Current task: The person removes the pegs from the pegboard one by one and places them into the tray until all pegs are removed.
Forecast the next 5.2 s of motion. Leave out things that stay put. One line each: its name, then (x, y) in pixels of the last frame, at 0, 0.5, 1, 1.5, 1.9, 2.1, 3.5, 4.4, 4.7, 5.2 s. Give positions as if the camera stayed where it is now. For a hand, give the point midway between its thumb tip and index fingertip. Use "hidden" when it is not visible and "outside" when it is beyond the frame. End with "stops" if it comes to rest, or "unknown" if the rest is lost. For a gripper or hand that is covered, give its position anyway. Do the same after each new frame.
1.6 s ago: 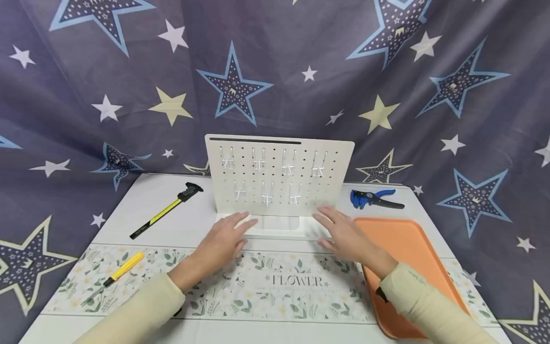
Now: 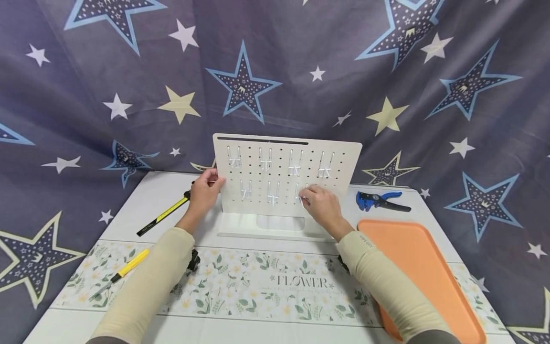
white wire peg hook: (301, 194) (301, 194) (314, 199) (355, 215) (372, 230) (374, 234) hidden (374, 234) stops
right hand: (297, 196) (297, 196) (308, 206) (349, 216) (366, 229) (367, 234) (320, 207) (269, 196) stops

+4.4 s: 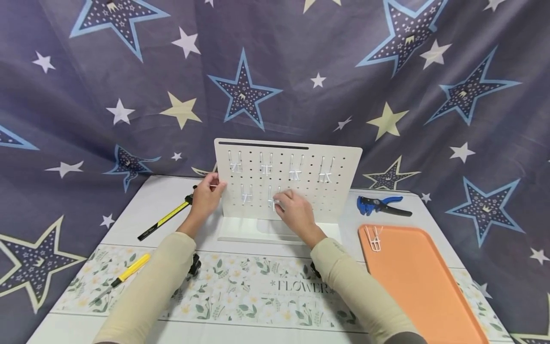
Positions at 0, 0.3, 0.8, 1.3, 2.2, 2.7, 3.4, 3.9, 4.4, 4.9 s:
white wire peg hook: (273, 199) (273, 199) (273, 197) (284, 202) (350, 208) (392, 216) (393, 240) stops
right hand: (270, 200) (270, 200) (271, 200) (277, 203) (345, 211) (388, 217) (386, 241) (392, 235) (374, 212) (313, 211)

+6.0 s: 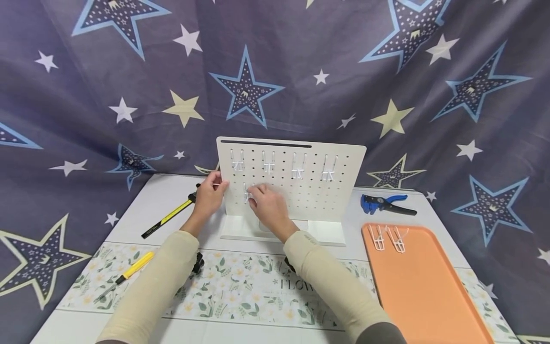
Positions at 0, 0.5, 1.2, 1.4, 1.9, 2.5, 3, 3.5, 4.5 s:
white wire peg hook: (249, 194) (249, 195) (250, 194) (259, 196) (294, 206) (348, 207) (400, 206) (422, 228) (416, 239)
right hand: (244, 195) (244, 193) (246, 195) (253, 196) (286, 207) (343, 208) (395, 207) (414, 227) (409, 239)

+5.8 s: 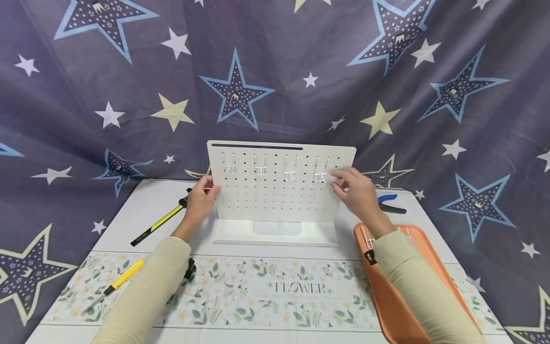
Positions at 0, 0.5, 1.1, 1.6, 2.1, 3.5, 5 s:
white wire peg hook: (321, 170) (320, 169) (319, 169) (330, 176) (356, 210) (377, 266) hidden
right hand: (327, 178) (315, 174) (316, 173) (325, 180) (351, 214) (370, 266) (311, 189)

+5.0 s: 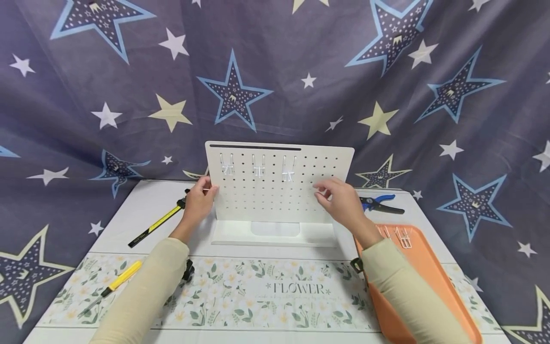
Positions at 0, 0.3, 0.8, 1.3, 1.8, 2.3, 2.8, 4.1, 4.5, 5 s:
white wire peg hook: (288, 169) (288, 169) (289, 169) (289, 169) (290, 168) (299, 173) (327, 189) (397, 244) (396, 262) (395, 266)
right hand: (309, 190) (295, 181) (284, 175) (284, 173) (284, 172) (292, 176) (322, 192) (389, 245) (387, 261) (387, 265)

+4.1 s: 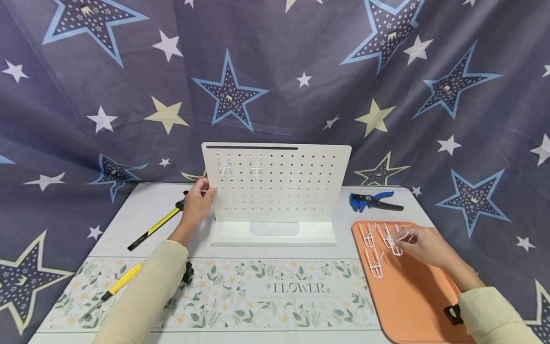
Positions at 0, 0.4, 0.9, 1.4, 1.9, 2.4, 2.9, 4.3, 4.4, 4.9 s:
white wire peg hook: (395, 242) (395, 260) (394, 264) stops
right hand: (388, 243) (387, 259) (386, 263) (388, 264) (397, 231) (356, 206) (312, 189) (253, 169) stops

